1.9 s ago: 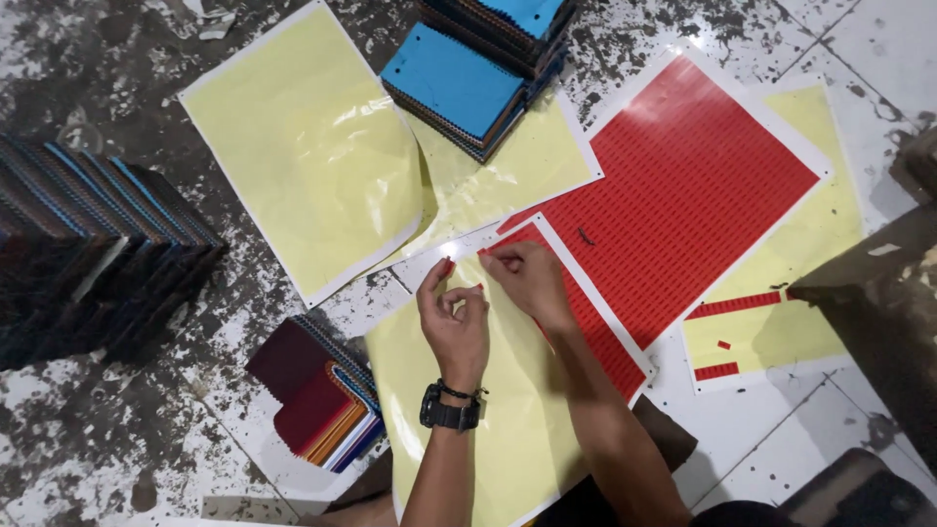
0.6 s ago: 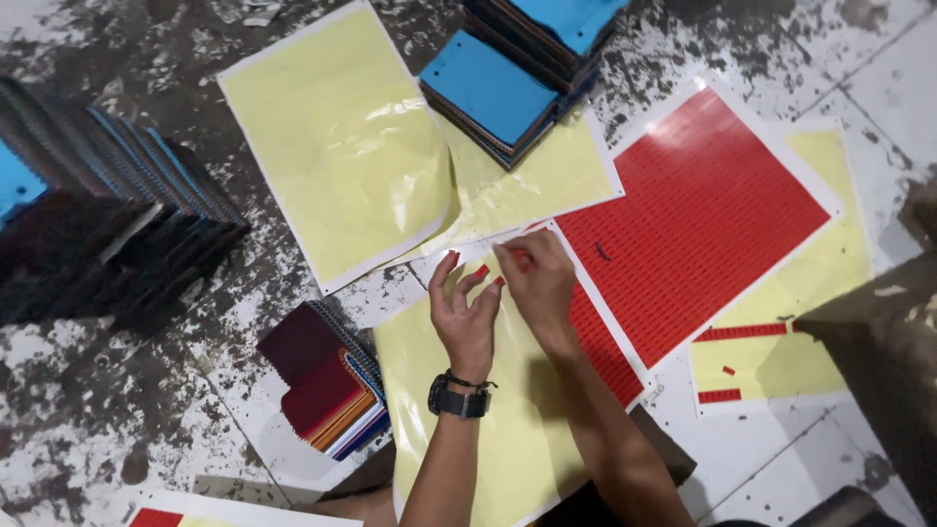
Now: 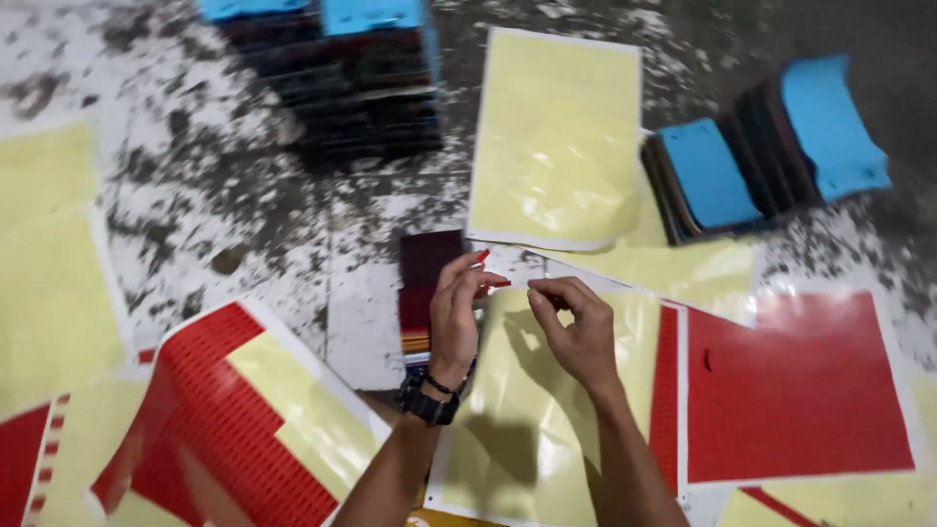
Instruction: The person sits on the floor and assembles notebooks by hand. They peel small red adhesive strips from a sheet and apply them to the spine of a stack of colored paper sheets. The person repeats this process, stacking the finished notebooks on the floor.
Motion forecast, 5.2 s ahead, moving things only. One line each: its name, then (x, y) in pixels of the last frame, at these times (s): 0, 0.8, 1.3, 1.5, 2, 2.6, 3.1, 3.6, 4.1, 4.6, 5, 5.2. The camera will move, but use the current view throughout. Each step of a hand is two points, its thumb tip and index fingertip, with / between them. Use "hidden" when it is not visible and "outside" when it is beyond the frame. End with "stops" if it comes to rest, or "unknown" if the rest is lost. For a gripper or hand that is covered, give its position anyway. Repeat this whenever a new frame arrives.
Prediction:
stack of multicolored fabric swatches: (425, 293) (425, 293) (425, 293) (435, 300) (451, 306) stops
small red sticker: hidden (412, 283) (412, 278) (426, 252) (424, 243) hidden hidden hidden hidden hidden hidden hidden
left hand: (469, 275)/(502, 278) (378, 270)/(417, 282) (382, 270)/(415, 275) (388, 270)/(377, 238) (392, 251)/(397, 255) (406, 258)/(413, 249) (383, 258)/(383, 233) (397, 260)/(405, 236) (389, 251)/(399, 234) (397, 243)/(406, 247) (403, 248)/(407, 248) (388, 252)/(398, 235)
right hand: (532, 294)/(532, 283) (433, 284)/(433, 284) (423, 283)/(423, 282) (435, 255)/(435, 253) (432, 247)/(432, 245) (436, 247)/(431, 230) (430, 249)/(438, 254) (415, 251)/(416, 250) (426, 243)/(428, 245) (432, 242)/(434, 245) (438, 245)/(436, 237) (427, 238)/(435, 242)

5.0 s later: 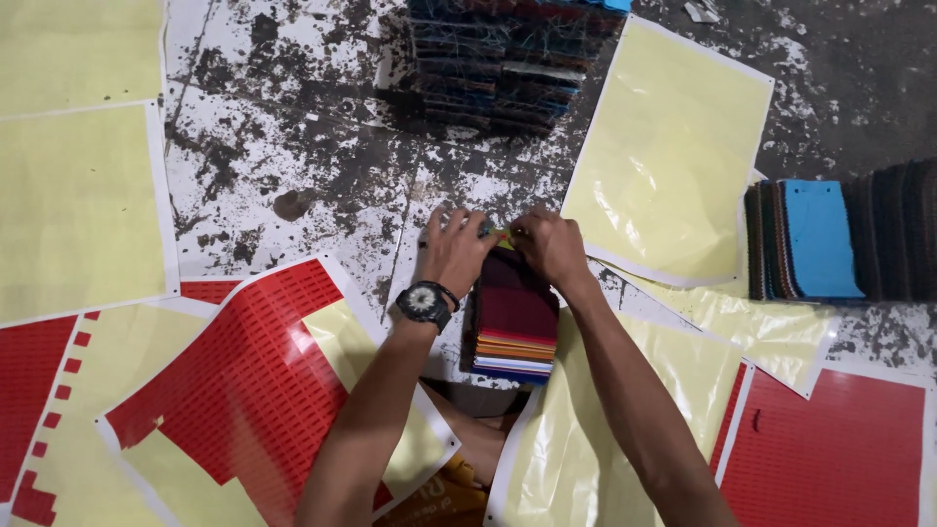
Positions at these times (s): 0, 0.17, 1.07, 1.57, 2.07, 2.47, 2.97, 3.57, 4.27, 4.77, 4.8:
left hand: (484, 238)/(487, 238) (468, 239)/(485, 224) (484, 236)/(492, 213) (471, 243)/(483, 234) (482, 241)/(487, 252) (481, 244)/(487, 243) (473, 232)/(487, 204) (466, 237)/(482, 218) (484, 245)/(493, 246) (474, 217)/(485, 208) (478, 217)/(491, 210)
right hand: (516, 241)/(516, 232) (513, 233)/(519, 240) (510, 251)/(505, 251) (508, 242)/(506, 246) (505, 240)/(505, 240) (509, 241)/(511, 239) (505, 251)/(504, 246) (510, 246)/(506, 245) (514, 246)/(512, 226) (502, 281)/(503, 269) (501, 277)/(501, 265)

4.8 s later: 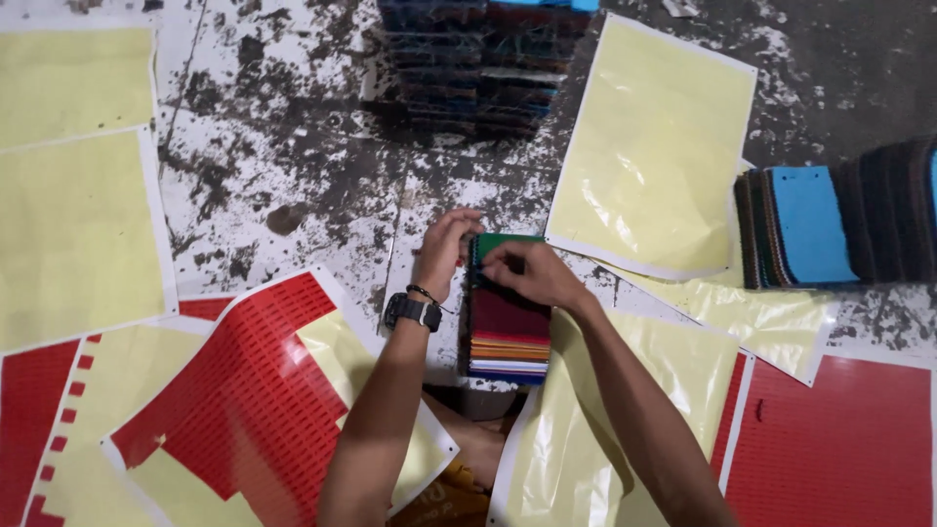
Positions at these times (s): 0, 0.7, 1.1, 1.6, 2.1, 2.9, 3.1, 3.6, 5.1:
partly peeled red sticker sheet: (274, 414) (274, 414) (274, 414) (274, 414) (274, 414) (274, 414) (274, 414) (274, 414) (280, 457)
left hand: (465, 220)/(477, 212) (458, 230)/(465, 226) (480, 245)/(474, 230) (483, 249)/(475, 233) (474, 243)/(484, 235) (471, 246)/(486, 239) (487, 261)/(492, 256) (486, 278)/(494, 272) (327, 455)/(309, 409)
right hand: (489, 277)/(489, 266) (497, 249)/(495, 251) (496, 248)/(497, 248) (513, 249)/(512, 244) (518, 266)/(513, 259) (515, 280)/(511, 278) (516, 285)/(505, 285) (505, 302)/(521, 310) (387, 407)/(381, 383)

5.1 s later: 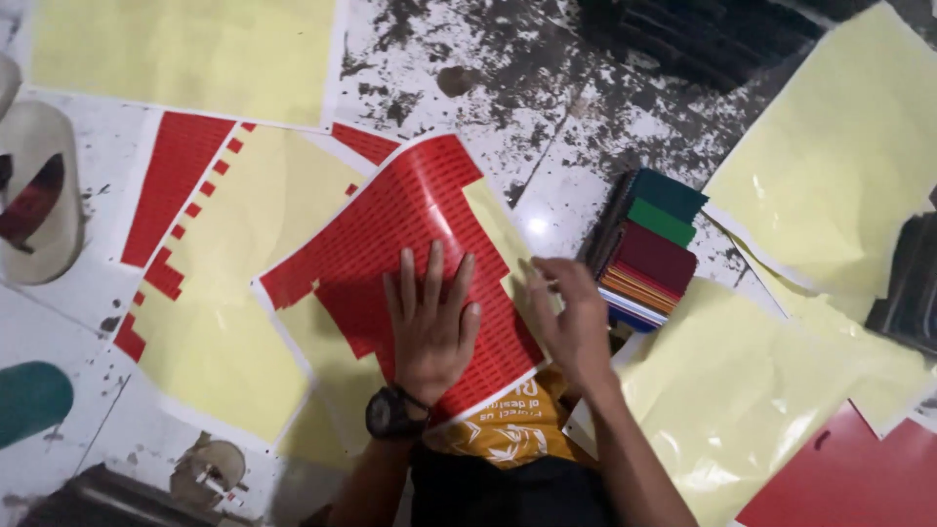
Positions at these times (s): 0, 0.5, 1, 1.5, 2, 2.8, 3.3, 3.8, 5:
partly peeled red sticker sheet: (407, 293) (416, 289) (427, 284) (426, 292) (431, 289) stops
left hand: (474, 302)/(473, 254) (488, 304)/(499, 288) (504, 301)/(502, 288) (478, 286)/(479, 273) (492, 276)/(475, 245) (480, 271)/(449, 235) (467, 268)/(446, 233) (485, 266)/(439, 226) (408, 245)/(394, 220)
right hand: (530, 284)/(529, 261) (497, 287)/(519, 270) (517, 315)/(516, 296) (495, 278)/(509, 270) (528, 270)/(522, 250) (502, 272)/(518, 243) (488, 263)/(497, 258) (505, 255)/(516, 239) (475, 290)/(480, 286)

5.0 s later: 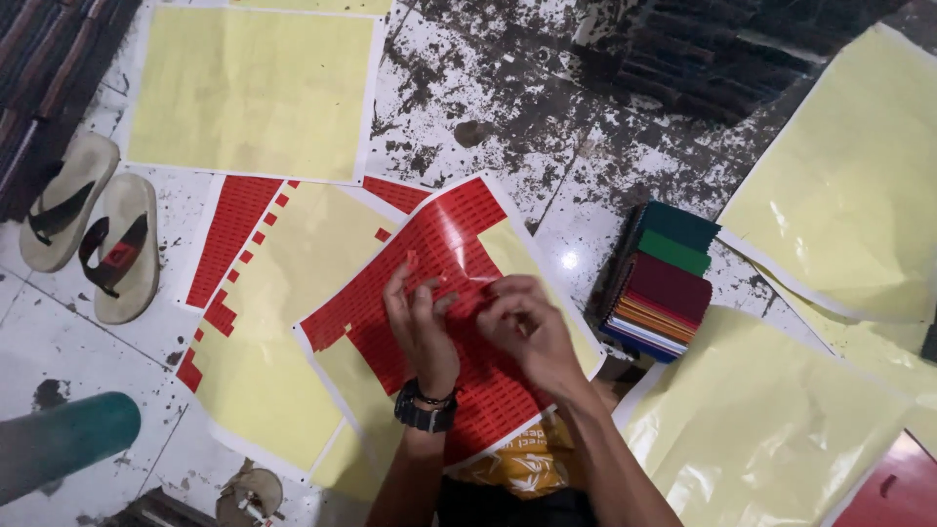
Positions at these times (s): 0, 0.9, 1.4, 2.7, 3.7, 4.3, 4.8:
left hand: (420, 284)/(411, 262) (416, 295)/(409, 271) (423, 293)/(413, 267) (689, 230)/(679, 204) (638, 221)/(645, 220) (634, 212)/(663, 180) (650, 222)/(682, 199)
right hand: (483, 324)/(488, 320) (490, 286)/(501, 281) (496, 279)/(500, 283) (736, 244)/(732, 244) (668, 230)/(675, 209) (671, 264)/(676, 257) (674, 228)/(671, 227)

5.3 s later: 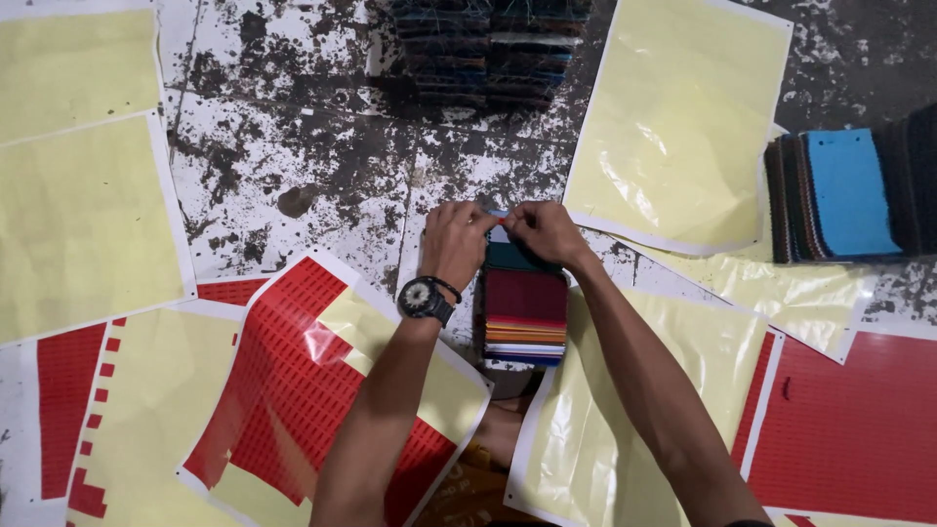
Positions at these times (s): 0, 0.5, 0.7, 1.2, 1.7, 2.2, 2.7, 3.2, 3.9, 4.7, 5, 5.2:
left hand: (482, 225)/(493, 218) (486, 233)/(499, 226) (472, 231)/(482, 216) (490, 228)/(495, 204) (469, 232)/(483, 219) (486, 230)/(497, 228) (476, 216)/(484, 184) (485, 220)/(503, 197) (483, 232)/(492, 237) (489, 202)/(498, 191) (519, 200)/(526, 194) (510, 196)/(513, 195)
right hand: (509, 225)/(509, 226) (524, 224)/(520, 216) (519, 220)/(527, 223) (515, 237)/(511, 234) (512, 222)/(509, 224) (520, 228)/(516, 209) (517, 265)/(519, 252) (516, 226)/(510, 226) (509, 235)/(509, 230) (519, 262)/(515, 251) (511, 247)/(506, 243) (511, 243)/(508, 244)

